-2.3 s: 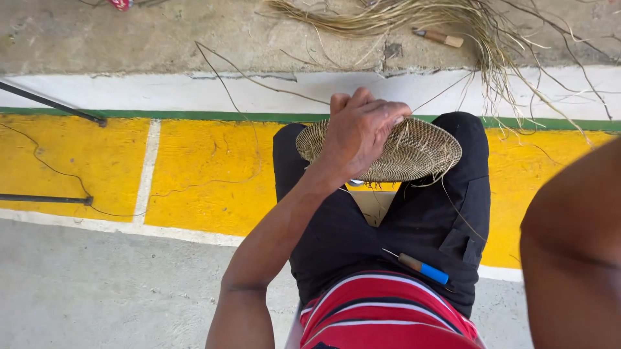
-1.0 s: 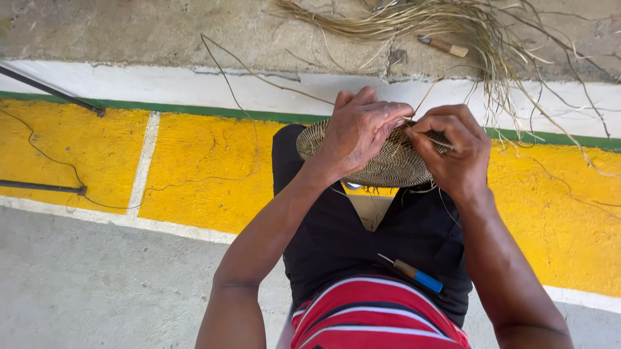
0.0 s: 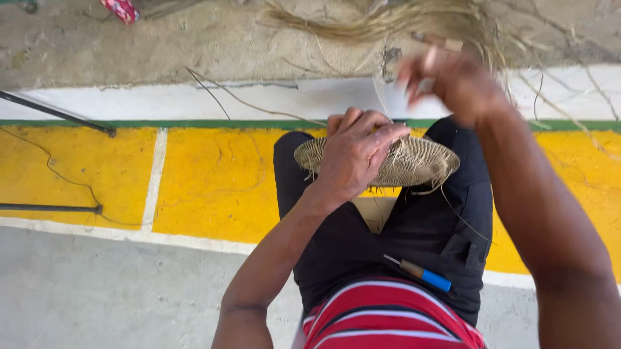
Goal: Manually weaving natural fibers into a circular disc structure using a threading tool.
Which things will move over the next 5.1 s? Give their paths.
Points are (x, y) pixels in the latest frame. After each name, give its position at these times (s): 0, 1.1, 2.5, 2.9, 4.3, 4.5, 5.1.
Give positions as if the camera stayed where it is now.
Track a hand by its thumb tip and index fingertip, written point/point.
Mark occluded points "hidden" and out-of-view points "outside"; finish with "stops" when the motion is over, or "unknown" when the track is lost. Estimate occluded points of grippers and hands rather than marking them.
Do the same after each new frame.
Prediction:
thin pale fiber strand: (379, 99) hidden (414, 94) (417, 187) hidden hidden (405, 96)
left hand: (393, 145)/(408, 131) (393, 132)/(397, 119) (390, 132)/(402, 116) (387, 146)/(404, 129) (385, 128)/(393, 116) (383, 123)/(391, 114) (384, 126)/(398, 115)

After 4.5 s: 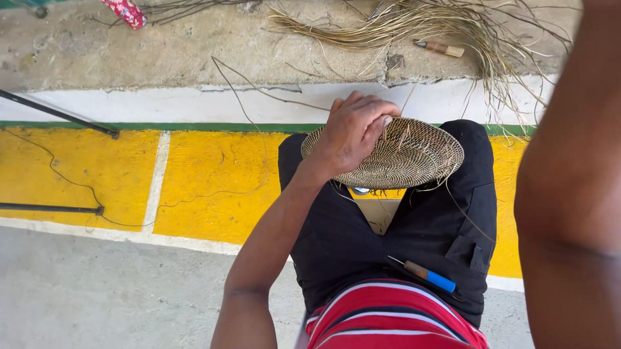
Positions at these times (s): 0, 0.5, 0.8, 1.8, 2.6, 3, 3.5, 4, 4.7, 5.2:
woven fiber disc: (382, 153) (382, 153) (382, 153) (380, 154) (382, 156) (387, 158) (388, 156) (398, 168) (400, 182) (399, 186)
thin pale fiber strand: hidden (409, 95) (411, 94) (419, 92) (405, 148) (398, 165) (382, 102) (403, 121) (447, 144) (414, 189)
left hand: (387, 121)/(395, 113) (388, 125)/(402, 114) (388, 126)/(403, 114) (392, 125)/(403, 111) (392, 140)/(405, 131) (394, 141)/(406, 129) (387, 138)/(399, 130) (358, 157)/(357, 146) (389, 206)/(386, 194) (385, 198)/(367, 175)

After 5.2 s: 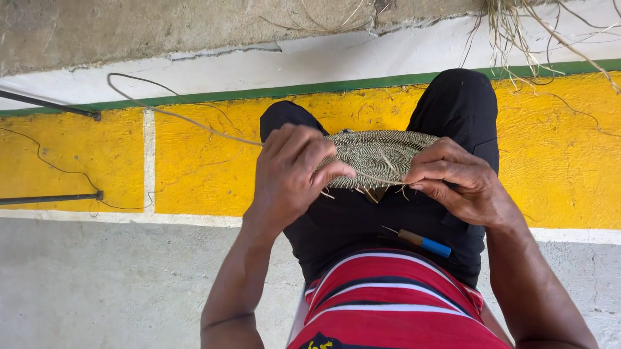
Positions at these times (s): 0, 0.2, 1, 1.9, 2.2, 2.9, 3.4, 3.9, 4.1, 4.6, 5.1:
woven fiber disc: (371, 159) (361, 154) (355, 154) (352, 128) (353, 123) (354, 115) (351, 115) (351, 115) (353, 117) stops
thin pale fiber strand: (387, 161) (433, 83) (400, 81) (380, 43) (399, 69) (406, 53) (411, 41) (422, 44) (417, 46) (434, 144) (435, 138)
left hand: (356, 176)/(331, 154) (365, 188)/(335, 175) (385, 178)/(352, 179) (371, 101)/(374, 86) (389, 91)/(383, 82) (370, 72)/(400, 56) (371, 74)/(399, 58) (372, 77)/(400, 61) (372, 76)/(397, 60) (369, 90)/(404, 78) (371, 93)/(405, 80)
right hand: (414, 192)/(408, 180) (412, 183)/(410, 174) (409, 174)/(410, 169) (409, 87)/(410, 68) (404, 39)/(401, 47) unknown

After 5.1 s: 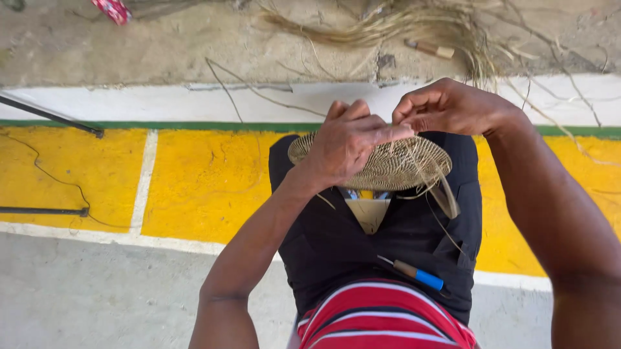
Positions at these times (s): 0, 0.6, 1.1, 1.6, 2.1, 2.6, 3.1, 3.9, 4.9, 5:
thin pale fiber strand: (435, 184) (420, 160) (409, 118) (404, 91) (419, 102) (419, 97) (422, 96) (442, 90) (398, 145) (398, 145)
left hand: (384, 141)/(414, 133) (385, 143)/(415, 134) (386, 139)/(403, 126) (385, 135)/(397, 125) (390, 130)/(409, 118) (389, 131)/(406, 117) (389, 130)/(406, 115) (387, 130)/(407, 118) (383, 137)/(404, 125) (386, 138)/(405, 127)
right hand: (407, 126)/(398, 123) (427, 48)/(423, 58) (416, 52)/(414, 65) outside/(412, 16) (479, 113)/(504, 97) (416, 137)/(422, 133) (412, 133)/(420, 131) (407, 136)/(413, 129) (411, 102)/(402, 95) (418, 86)/(410, 91)

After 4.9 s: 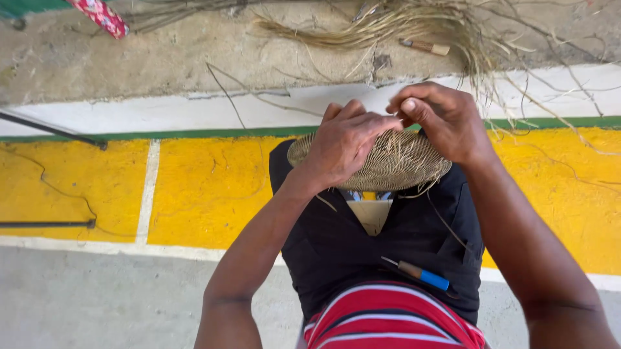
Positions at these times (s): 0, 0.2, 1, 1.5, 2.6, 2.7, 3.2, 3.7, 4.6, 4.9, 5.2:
woven fiber disc: (370, 160) (372, 163) (373, 158) (370, 156) (373, 165) (373, 169) (378, 171) (376, 172) (375, 173) stops
blue-handled awl: (419, 273) (419, 273) (419, 273) (419, 273) (420, 249) (428, 227) (414, 208) (414, 211) (420, 207) (415, 239) (418, 284)
thin pale fiber strand: (396, 145) (396, 145) (404, 99) (403, 118) (411, 111) (419, 122) (429, 121) (428, 120) (426, 108) (401, 105) (412, 93)
left hand: (380, 138)/(400, 126) (383, 139)/(402, 127) (381, 126)/(394, 114) (384, 121)/(393, 110) (394, 150)/(386, 140) (399, 163)/(389, 146) (401, 172)/(391, 160) (399, 173)/(387, 167) (398, 177)/(386, 170) (388, 159)/(381, 153) (382, 145)/(393, 138)
right hand: (407, 102)/(397, 95) (413, 86)/(405, 91) outside (424, 135)/(439, 127) (415, 258)/(416, 235) (421, 226)/(426, 192) (408, 207)/(414, 180) (407, 210)/(415, 184) (414, 200)/(408, 177) (406, 253)/(398, 213) (421, 269)/(414, 248)

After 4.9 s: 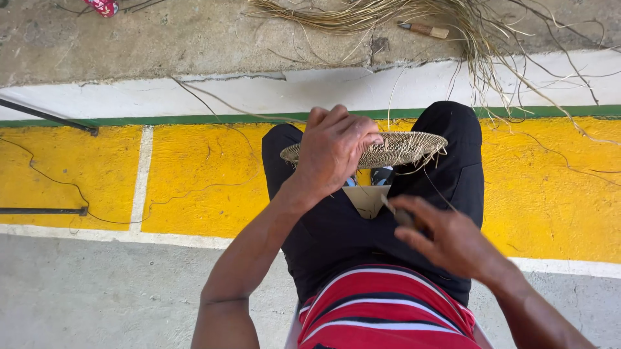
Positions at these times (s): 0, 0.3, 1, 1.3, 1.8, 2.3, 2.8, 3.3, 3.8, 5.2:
blue-handled awl: (408, 223) (410, 268) stops
thin pale fiber strand: (396, 85) (407, 72) (480, 96) (423, 91) (426, 87) (432, 88) (413, 162) (399, 99) (383, 76) (401, 121)
left hand: (381, 142)/(374, 135) (376, 127)/(386, 120) (385, 123)/(391, 116) (381, 118)/(398, 105) (384, 121)/(400, 107) (385, 122)/(401, 108) (381, 121)/(399, 111) (385, 120)/(401, 109) (381, 120)/(394, 111) (377, 110)/(391, 101)
right hand: (399, 237)/(392, 197) (413, 253)/(406, 232) (454, 60)/(449, 65) (616, 129)/(587, 126) (399, 140)/(411, 134) (396, 124)/(405, 123) (400, 92)/(391, 94) (415, 69)/(412, 78) outside (408, 101)/(405, 89)

